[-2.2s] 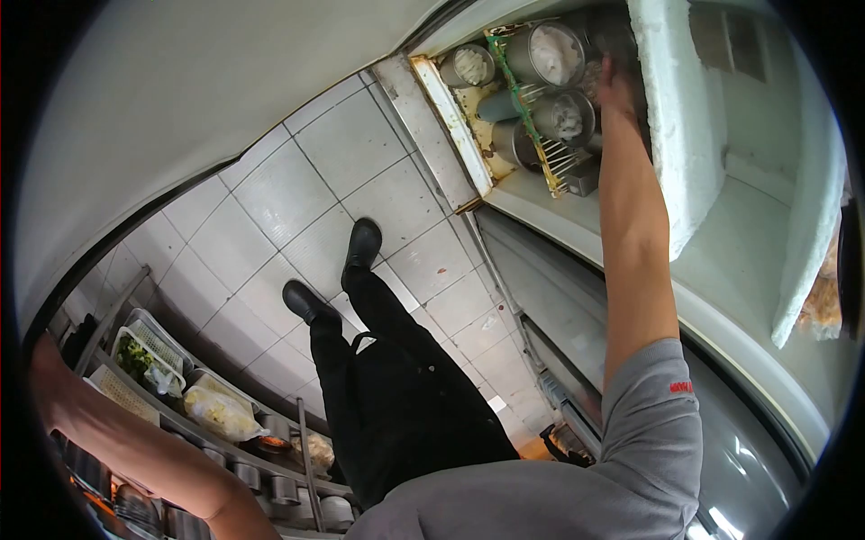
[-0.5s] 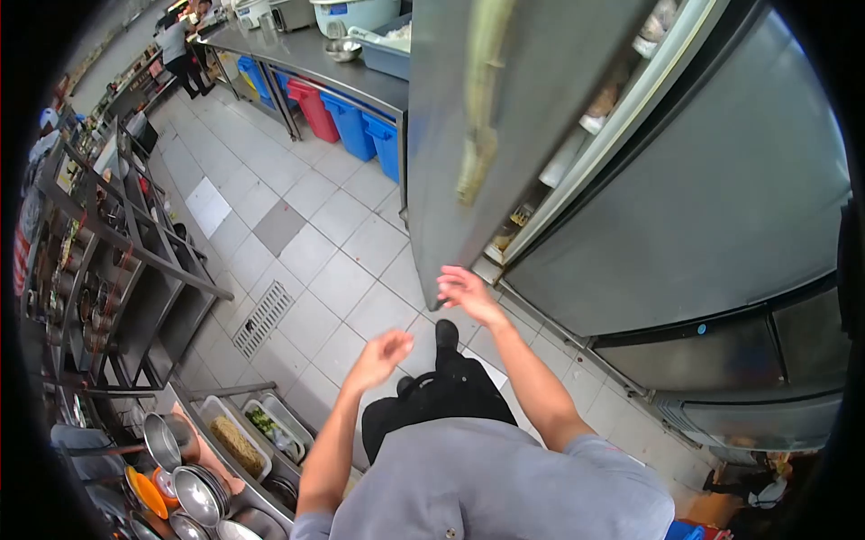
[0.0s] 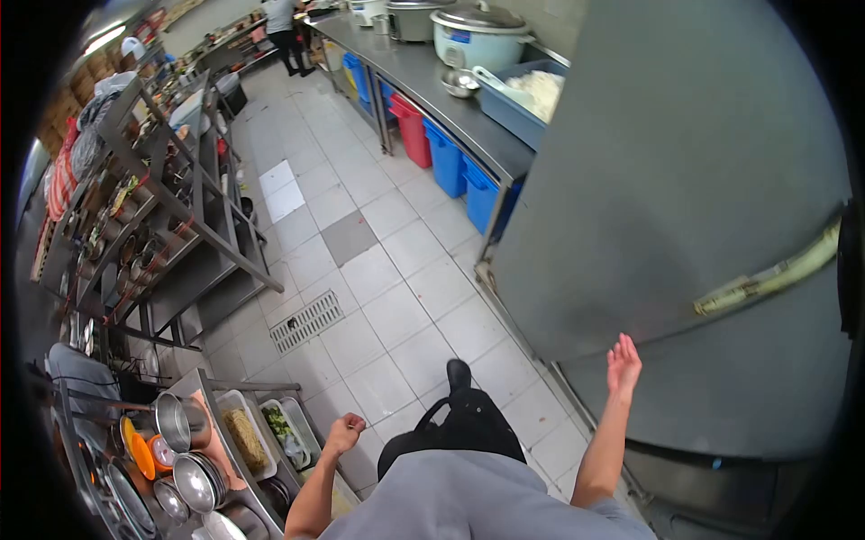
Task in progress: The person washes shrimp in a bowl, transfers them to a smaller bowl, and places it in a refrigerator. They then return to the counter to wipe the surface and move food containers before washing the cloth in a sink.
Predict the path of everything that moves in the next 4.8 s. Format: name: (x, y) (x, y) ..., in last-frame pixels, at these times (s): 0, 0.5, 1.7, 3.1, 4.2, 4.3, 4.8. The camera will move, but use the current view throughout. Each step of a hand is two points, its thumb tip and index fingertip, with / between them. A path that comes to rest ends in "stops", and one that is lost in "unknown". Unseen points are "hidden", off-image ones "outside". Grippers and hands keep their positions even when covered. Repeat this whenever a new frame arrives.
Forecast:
blue cleaning cloth: hidden hidden (181, 108) (165, 121) (183, 110) (188, 95) (191, 72)
left hand: (363, 423)/(360, 424) (342, 408)/(342, 412) (265, 184)/(267, 189) (198, 133)/(199, 134) (189, 110)/(189, 112) (187, 108)/(186, 109) (164, 135)/(157, 138)
right hand: (629, 343)/(627, 334) (486, 240)/(486, 234) (351, 115)/(352, 116) (169, 141)/(168, 138) (188, 113)/(184, 115) (191, 103)/(188, 105) (206, 82)/(207, 83)

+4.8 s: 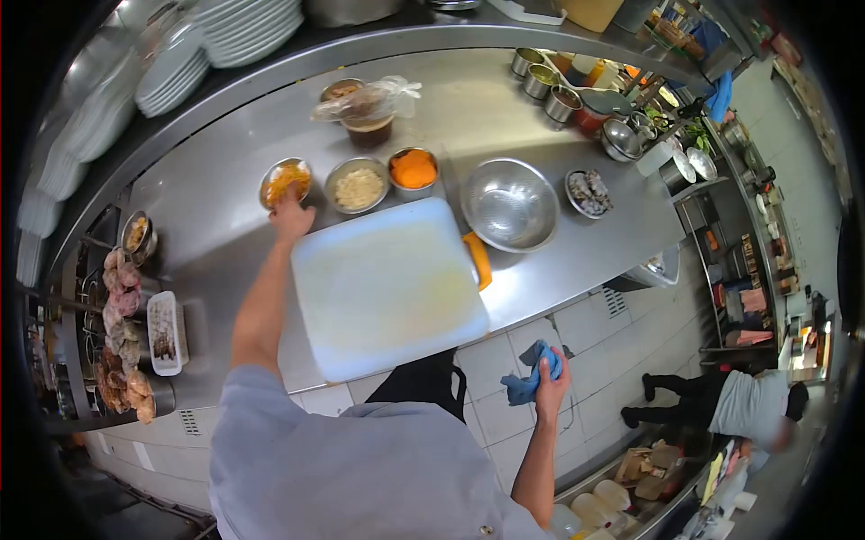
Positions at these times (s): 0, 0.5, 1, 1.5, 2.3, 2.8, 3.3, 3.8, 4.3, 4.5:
blue cleaning cloth: (532, 373) (629, 251) (659, 205) (658, 170) (603, 155) (696, 178) (682, 179) (560, 157) (490, 145) (521, 194)
large steel colander bowl: (510, 205) (510, 205) (516, 202) (510, 149) (563, 121) (587, 135) stops
small steel bowl of shrimp: (588, 193) (588, 193) (588, 193) (588, 193) (588, 193) (588, 193) (584, 198) (511, 281) (474, 383) (478, 363)
small steel bowl of orange shreds: (285, 185) (301, 206) stops
left hand: (309, 211)/(293, 184) (350, 224)/(335, 203) (508, 234)/(505, 235) (518, 179)/(516, 180) (565, 139)/(561, 141) (570, 153)/(564, 161) (576, 214)/(574, 211) (508, 316)/(500, 306) (484, 417)/(476, 409) (485, 401)/(477, 394)
right hand: (543, 359)/(550, 350) (604, 286)/(609, 279) (627, 246)/(630, 227) (622, 193)/(622, 178) (585, 151)/(587, 137) (669, 208)/(673, 199) (653, 217)/(654, 206) (534, 168)/(534, 143) (475, 161)/(470, 137) (501, 222)/(497, 193)

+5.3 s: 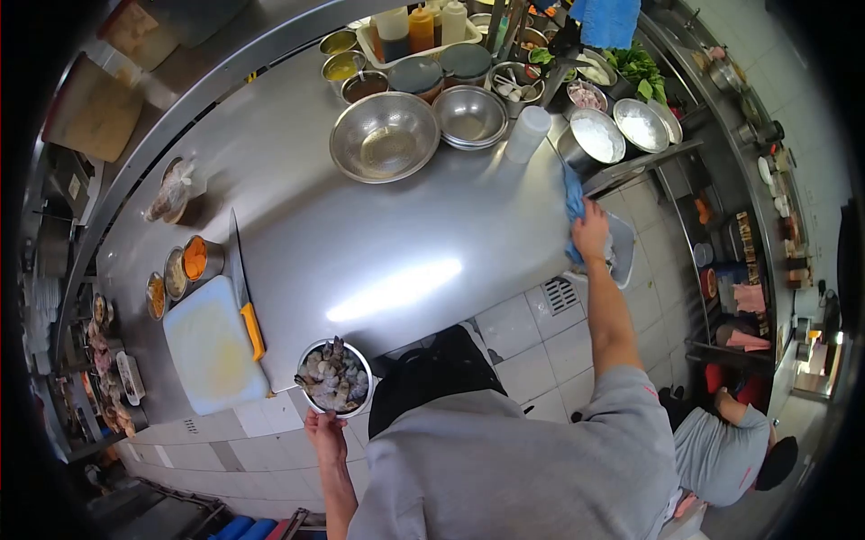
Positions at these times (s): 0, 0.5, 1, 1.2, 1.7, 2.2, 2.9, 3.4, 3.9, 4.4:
blue cleaning cloth: (573, 209) (591, 236) (504, 252) (450, 275) (288, 438) (219, 470) (152, 359) (147, 370) (141, 355) (117, 324)
small steel bowl of shrimp: (334, 377) (388, 282) (430, 205) (430, 205) (430, 205) (430, 205) (430, 205) hidden hidden hidden
white plastic tray of shrimp: (130, 377) (130, 377) (130, 377) (130, 377) (130, 377) (130, 377) (130, 377) (130, 377) (130, 378) (141, 396)
left hand: (329, 411)/(326, 403) (375, 314)/(373, 302) (420, 283)/(420, 278) (399, 339)/(400, 332) (291, 440)/(277, 425) (256, 493)/(255, 490) (220, 495)/(223, 496) (158, 439)/(159, 437) (135, 400)/(137, 400) (147, 421)/(148, 418)
right hand: (578, 218)/(583, 199) (599, 235)/(606, 219) (514, 275)/(507, 254) (465, 286)/(457, 276) (287, 440)/(282, 429) (209, 465)/(201, 454) (150, 367)/(142, 353) (152, 380)/(145, 370) (144, 362)/(138, 352) (116, 329)/(111, 324)

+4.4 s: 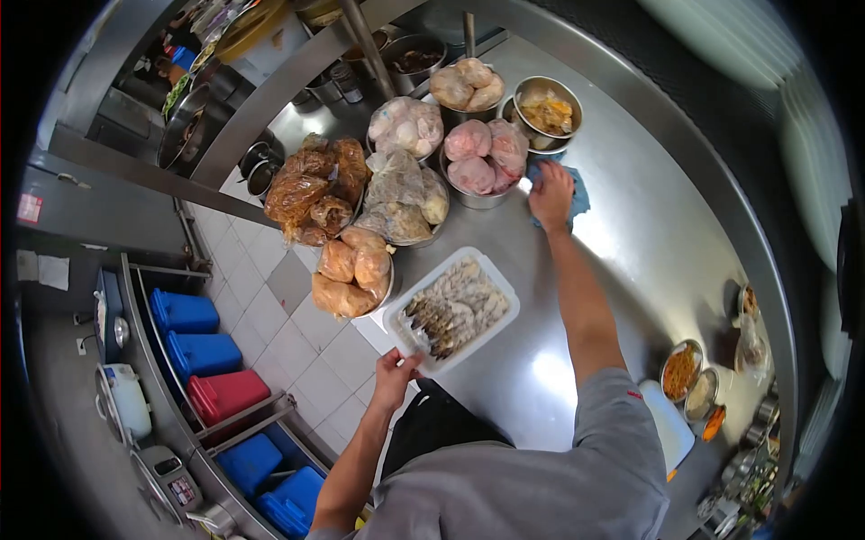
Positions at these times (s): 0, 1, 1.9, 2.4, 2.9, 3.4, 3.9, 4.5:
blue cleaning cloth: (562, 193) (516, 272) (550, 274) (555, 257) (516, 173) (479, 190) (569, 183) (571, 203)
white plastic tray of shrimp: (451, 310) (451, 332) (482, 334) stops
steel pot of bagged pink meat: (484, 159) (484, 159) (486, 159) (503, 199) (460, 253) (440, 256) (513, 211) (495, 163)
left hand: (418, 356)/(421, 350) (412, 370)/(415, 364) (492, 188)/(489, 193) (479, 216)/(479, 218) (418, 286)/(423, 276) (400, 294)/(405, 277) (479, 242)/(479, 240) (482, 187)/(484, 187)
right hand: (542, 182)/(544, 164) (530, 263)/(524, 258) (532, 290)/(539, 269) (542, 259)/(547, 238) (512, 164)/(515, 150) (463, 215)/(456, 190) (541, 183)/(549, 160) (553, 205)/(563, 181)

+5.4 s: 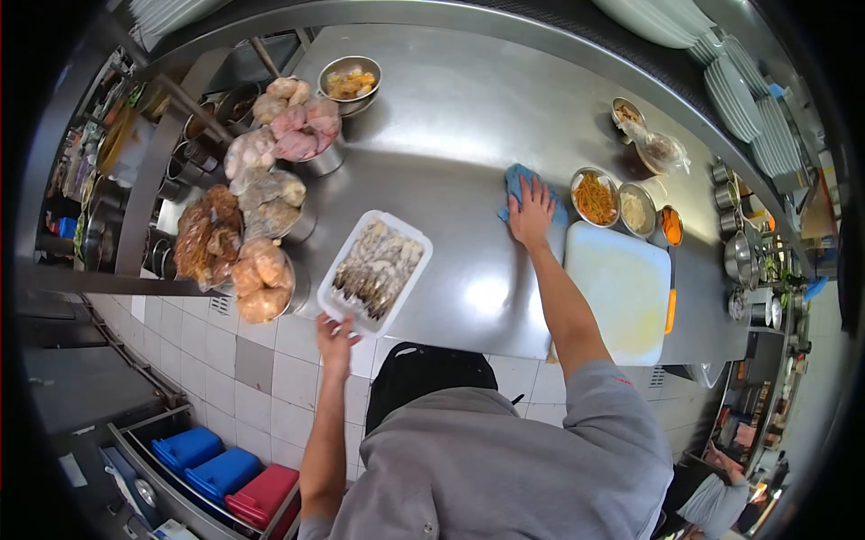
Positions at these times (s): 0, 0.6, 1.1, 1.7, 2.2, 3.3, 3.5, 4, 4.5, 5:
blue cleaning cloth: (530, 197) (445, 257) (390, 236) (498, 306) (463, 271) (409, 242) (431, 279) (471, 335) (474, 333) (480, 331)
white plastic tray of shrimp: (376, 271) (351, 313) (318, 296) (351, 214) (346, 206) stops
left hand: (347, 317)/(334, 311) (335, 357)/(336, 350) (305, 354)/(306, 346) (341, 258)/(340, 260) (298, 292)/(311, 297) (349, 429)/(348, 429) (333, 423)/(330, 420) (260, 340)/(245, 315) (257, 297)/(245, 292) (262, 325)/(262, 306)
right hand: (513, 199)/(523, 178) (420, 268)/(428, 241) (345, 276)/(339, 250) (486, 318)/(490, 294) (454, 285)/(452, 262) (398, 258)/(389, 237) (420, 288)/(414, 267) (458, 340)/(462, 319) stops

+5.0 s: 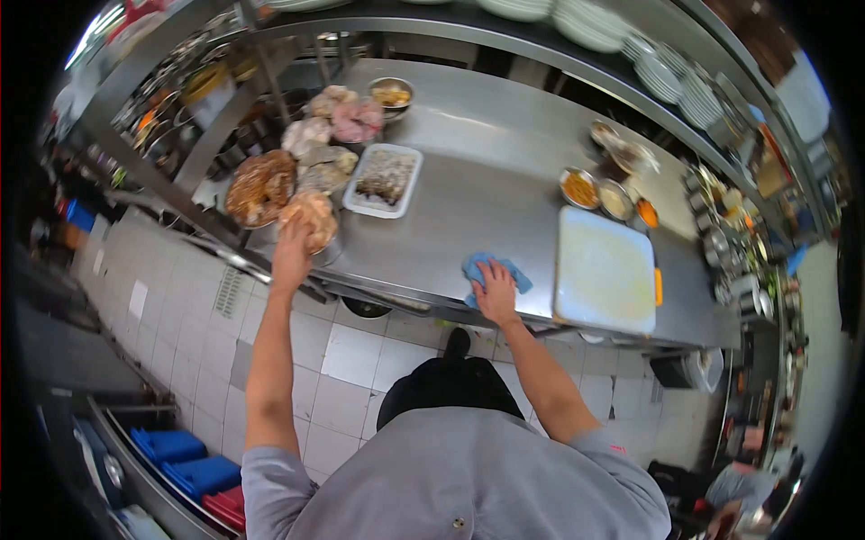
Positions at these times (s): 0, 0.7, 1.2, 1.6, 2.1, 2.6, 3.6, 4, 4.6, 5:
blue cleaning cloth: (493, 277) (560, 375) (669, 410) (696, 323) (724, 332) (699, 426) (765, 411) (786, 390) (785, 313) (784, 297)
left hand: (307, 247)/(313, 227) (425, 385)/(427, 368) (585, 384)/(593, 375) (659, 360)/(662, 357) (720, 314)/(721, 315) (731, 350)/(731, 349) (759, 371)/(758, 370) (763, 360)/(762, 357) (778, 323)/(776, 323) (775, 290)/(774, 289)
right hand: (478, 285)/(481, 264) (561, 374)/(570, 364) (670, 404)/(675, 403) (686, 331)/(695, 318) (718, 339)/(724, 331) (700, 423)/(700, 426) (769, 414)/(765, 414) (787, 389)/(786, 390) (784, 309)/(786, 308) (785, 300)/(785, 296)

